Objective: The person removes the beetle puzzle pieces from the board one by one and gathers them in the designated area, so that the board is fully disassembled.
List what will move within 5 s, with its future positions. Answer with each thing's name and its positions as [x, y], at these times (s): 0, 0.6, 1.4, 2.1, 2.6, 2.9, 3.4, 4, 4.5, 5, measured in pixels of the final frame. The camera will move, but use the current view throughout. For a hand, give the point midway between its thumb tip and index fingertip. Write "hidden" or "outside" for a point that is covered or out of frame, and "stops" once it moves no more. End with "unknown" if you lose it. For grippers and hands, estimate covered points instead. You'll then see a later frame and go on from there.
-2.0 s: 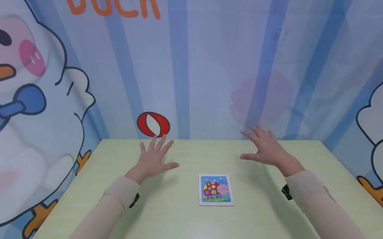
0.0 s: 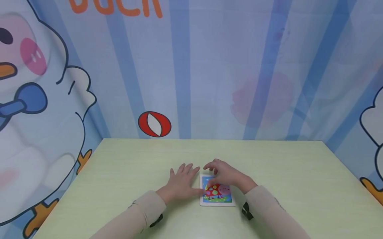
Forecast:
blue corner puzzle piece with yellow tab: [206, 180] [206, 180] [206, 180] [206, 180] [206, 180] [207, 179] [207, 179] [206, 178] [225, 173] [241, 173]
right hand: [203, 172] [203, 177] [202, 178] [202, 176] [203, 176] [203, 176] [203, 176] [205, 170] [223, 166] [238, 166]

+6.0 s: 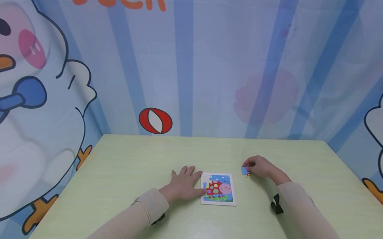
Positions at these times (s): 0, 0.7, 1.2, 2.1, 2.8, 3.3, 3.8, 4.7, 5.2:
right hand: [241, 164] [238, 160] [226, 161] [212, 172] [211, 176] [211, 177] [211, 177] stops

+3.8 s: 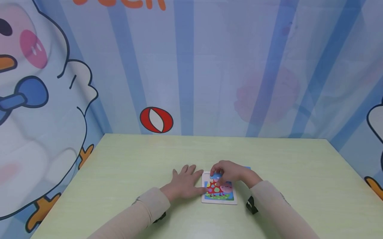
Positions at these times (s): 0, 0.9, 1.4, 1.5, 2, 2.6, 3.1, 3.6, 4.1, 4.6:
blue and red edge puzzle piece: [217, 177] [218, 176] [218, 175] [218, 175] [218, 175] [235, 168] [254, 166] [265, 167] stops
right hand: [212, 176] [213, 173] [213, 173] [213, 173] [214, 171] [230, 164] [249, 161] [258, 162] stops

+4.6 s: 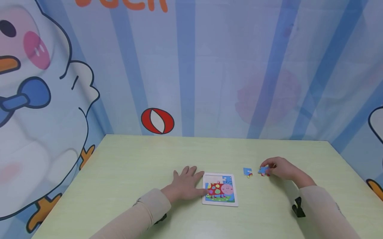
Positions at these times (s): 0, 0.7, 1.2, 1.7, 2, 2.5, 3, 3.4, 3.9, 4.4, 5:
right hand: [257, 165] [258, 166] [258, 164] [249, 157] [240, 158] [228, 166] [223, 174] [221, 178] stops

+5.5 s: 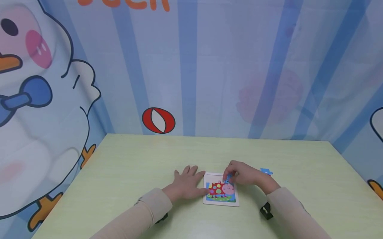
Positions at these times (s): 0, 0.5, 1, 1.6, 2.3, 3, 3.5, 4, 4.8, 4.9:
blue corner puzzle piece with antennae: [229, 179] [228, 177] [230, 176] [246, 172] [276, 167] [281, 172] stops
right hand: [224, 175] [224, 171] [225, 169] [241, 166] [267, 161] [274, 164] stops

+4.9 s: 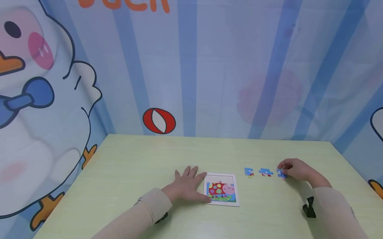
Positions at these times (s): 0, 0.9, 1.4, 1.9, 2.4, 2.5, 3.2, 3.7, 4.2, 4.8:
right hand: [274, 166] [250, 157] [228, 164] [215, 171] [209, 177] [209, 179] [209, 181] [209, 182] [209, 180] [209, 178]

